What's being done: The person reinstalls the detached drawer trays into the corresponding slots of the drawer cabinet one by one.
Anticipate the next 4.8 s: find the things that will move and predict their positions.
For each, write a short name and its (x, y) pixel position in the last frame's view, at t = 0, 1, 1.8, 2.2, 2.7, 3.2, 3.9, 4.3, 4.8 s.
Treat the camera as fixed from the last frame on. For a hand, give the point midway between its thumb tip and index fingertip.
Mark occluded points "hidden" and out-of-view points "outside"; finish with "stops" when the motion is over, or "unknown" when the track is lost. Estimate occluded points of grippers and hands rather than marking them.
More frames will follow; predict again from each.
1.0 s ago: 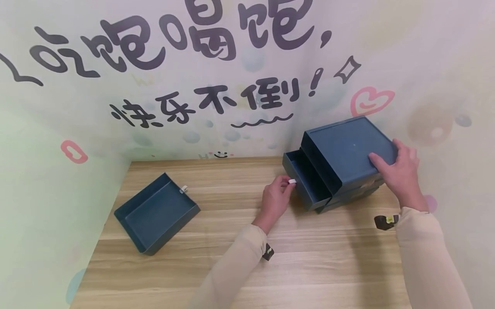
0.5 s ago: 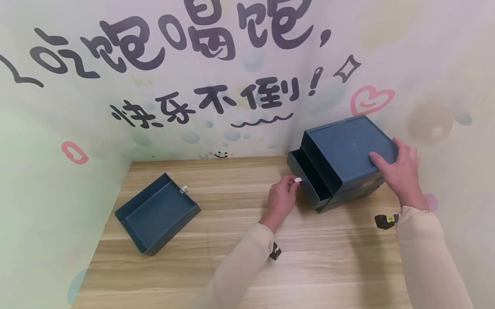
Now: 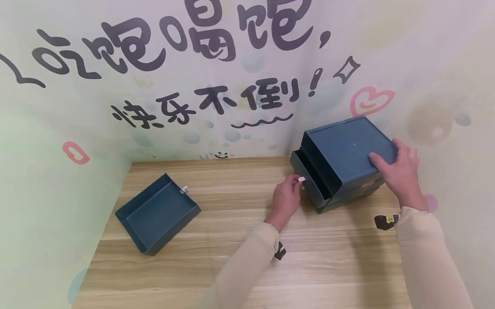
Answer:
left hand: (300, 180) (307, 179) (308, 180) (299, 181) (274, 185) (245, 196) (212, 208) (202, 210) (197, 208)

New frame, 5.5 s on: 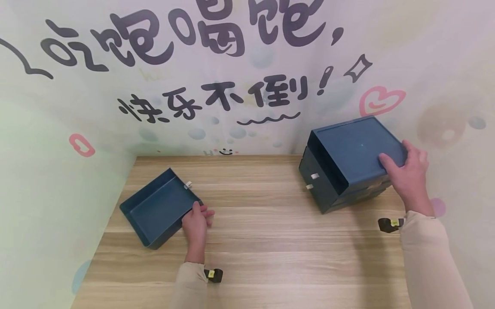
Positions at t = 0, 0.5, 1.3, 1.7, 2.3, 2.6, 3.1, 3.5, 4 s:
dark blue drawer tray with white pull tab: (161, 209) (161, 208) (177, 193) (177, 193) (178, 192) (184, 188) (192, 185) (200, 184) (208, 182)
left hand: (200, 204) (201, 203) (207, 208) (206, 209) (207, 207) (209, 209) (212, 211) (214, 212) (217, 212)

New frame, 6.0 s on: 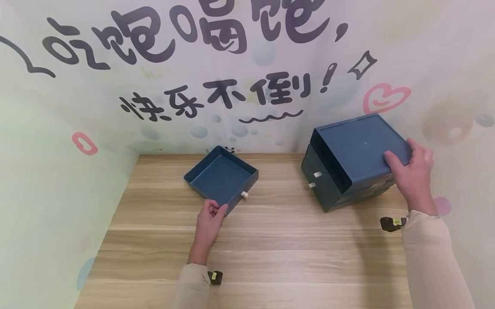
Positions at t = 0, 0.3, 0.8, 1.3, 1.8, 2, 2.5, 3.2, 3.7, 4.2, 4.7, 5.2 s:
dark blue drawer tray with white pull tab: (221, 179) (221, 179) (223, 179) (230, 179) (232, 179) (232, 179) (233, 179) (239, 180) (242, 180) stops
left hand: (222, 206) (223, 206) (224, 207) (225, 208) (226, 209) (226, 208) (226, 208) (226, 207) (225, 205) (223, 202) (220, 201) (235, 210)

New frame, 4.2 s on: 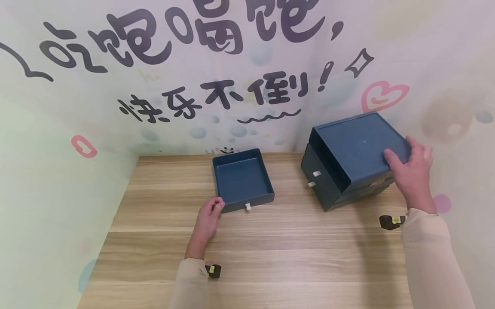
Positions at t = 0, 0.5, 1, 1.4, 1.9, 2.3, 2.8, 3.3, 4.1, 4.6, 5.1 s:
dark blue drawer tray with white pull tab: (243, 180) (243, 180) (243, 179) (243, 179) (243, 179) (242, 180) (240, 179) (240, 178) (243, 178) (245, 175) (250, 171)
left hand: (223, 203) (219, 202) (235, 210) (244, 209) (250, 209) (246, 209) (242, 206) (240, 204) (237, 202) (237, 200) (238, 197)

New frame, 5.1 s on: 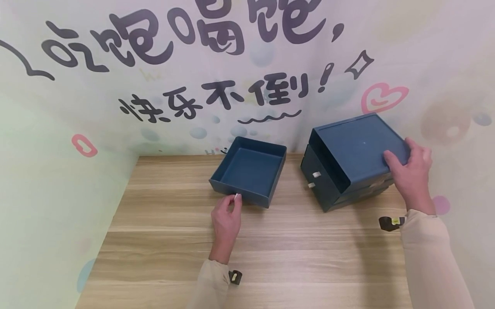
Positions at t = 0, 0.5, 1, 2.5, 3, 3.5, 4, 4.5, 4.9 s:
dark blue drawer tray with white pull tab: (250, 171) (256, 167) (265, 168) (282, 171) (288, 173) (296, 175) (299, 176) (302, 174) (303, 173)
left hand: (238, 197) (241, 193) (247, 192) (258, 195) (260, 195) (266, 195) (264, 189) (269, 186) (272, 181)

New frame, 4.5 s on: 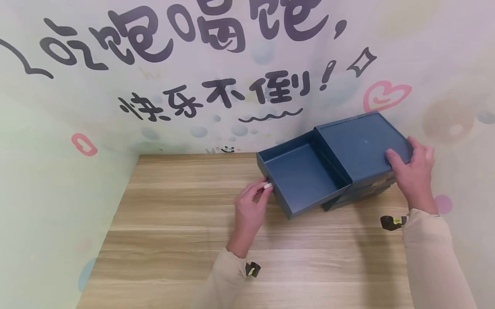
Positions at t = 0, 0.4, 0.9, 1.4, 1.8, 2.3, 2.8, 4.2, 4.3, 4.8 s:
dark blue drawer tray with white pull tab: (303, 173) (305, 172) (309, 170) (313, 169) (316, 168) (318, 167) (320, 165) (326, 163) stops
left hand: (270, 186) (273, 181) (279, 177) (286, 174) (289, 173) (293, 170) (299, 167) (315, 164) (315, 164) (321, 163)

